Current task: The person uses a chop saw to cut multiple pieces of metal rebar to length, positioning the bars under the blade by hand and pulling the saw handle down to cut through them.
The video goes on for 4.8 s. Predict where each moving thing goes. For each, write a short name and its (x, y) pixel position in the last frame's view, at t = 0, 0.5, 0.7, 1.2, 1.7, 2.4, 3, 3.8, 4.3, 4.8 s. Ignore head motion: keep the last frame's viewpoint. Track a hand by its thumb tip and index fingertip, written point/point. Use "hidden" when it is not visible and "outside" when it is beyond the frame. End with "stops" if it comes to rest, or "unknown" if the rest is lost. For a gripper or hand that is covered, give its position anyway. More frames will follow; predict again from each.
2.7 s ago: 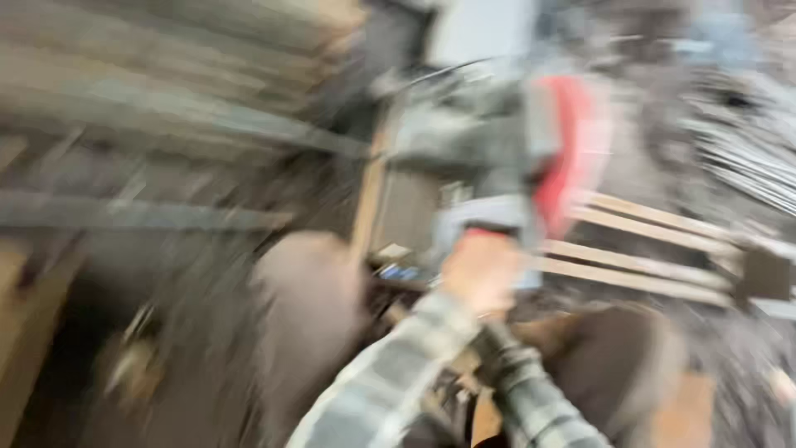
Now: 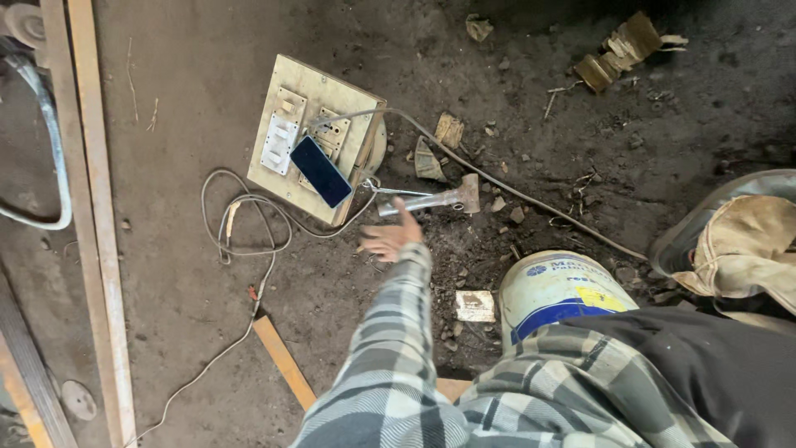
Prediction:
left hand: (397, 198)/(360, 228) (560, 169)/(527, 163) (554, 178)/(533, 162) outside outside outside outside outside outside outside

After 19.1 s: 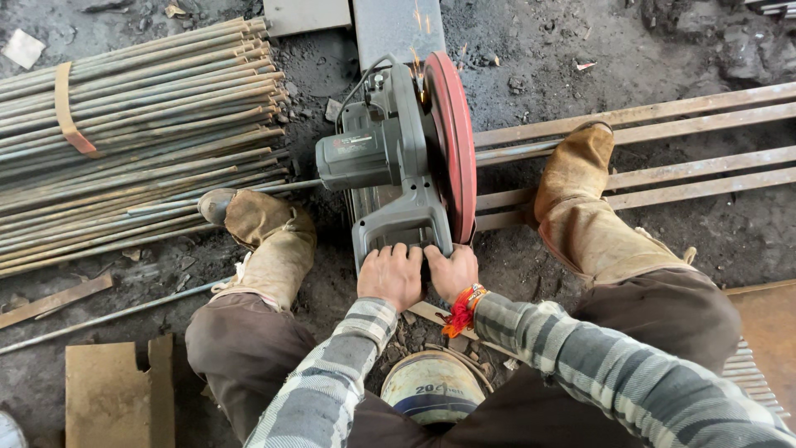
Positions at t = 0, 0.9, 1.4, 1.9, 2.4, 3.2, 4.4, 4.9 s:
left hand: (412, 265)/(410, 261) (410, 267)/(409, 262) (411, 267)/(410, 262) (410, 265)/(408, 263) (410, 266)/(409, 262) (414, 268)/(412, 262) (423, 278)/(413, 254) (423, 276)/(417, 261)
right hand: (430, 245)/(440, 257) (430, 246)/(437, 262) (429, 247)/(437, 259) (429, 245)/(439, 258) (429, 246)/(436, 257) (430, 252)/(458, 254) (421, 311)/(372, 261) (432, 346)/(428, 329)

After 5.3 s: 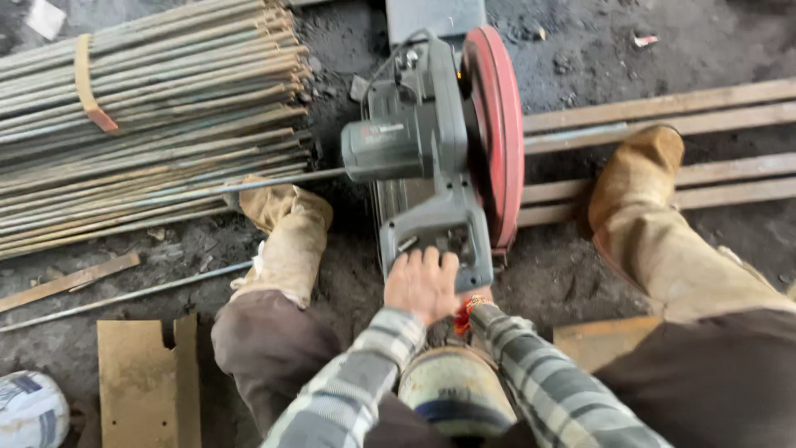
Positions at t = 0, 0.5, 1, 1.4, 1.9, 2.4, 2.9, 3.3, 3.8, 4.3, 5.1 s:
grey chop saw with red blade guard: (438, 157) (453, 153) (458, 154) (442, 154) stops
left hand: (463, 290)/(447, 270) (477, 289)/(462, 268) (476, 280)/(464, 266) (463, 278)/(454, 259) (465, 278)/(456, 256) (457, 274)/(450, 260) (453, 272)/(447, 262) (453, 273)/(448, 260) stops
right hand: (461, 302)/(477, 283) (445, 304)/(457, 289) (442, 301)/(451, 288) (446, 325)/(453, 310) (481, 296)/(441, 250) (478, 299)/(432, 246) (477, 304)/(434, 247) stops

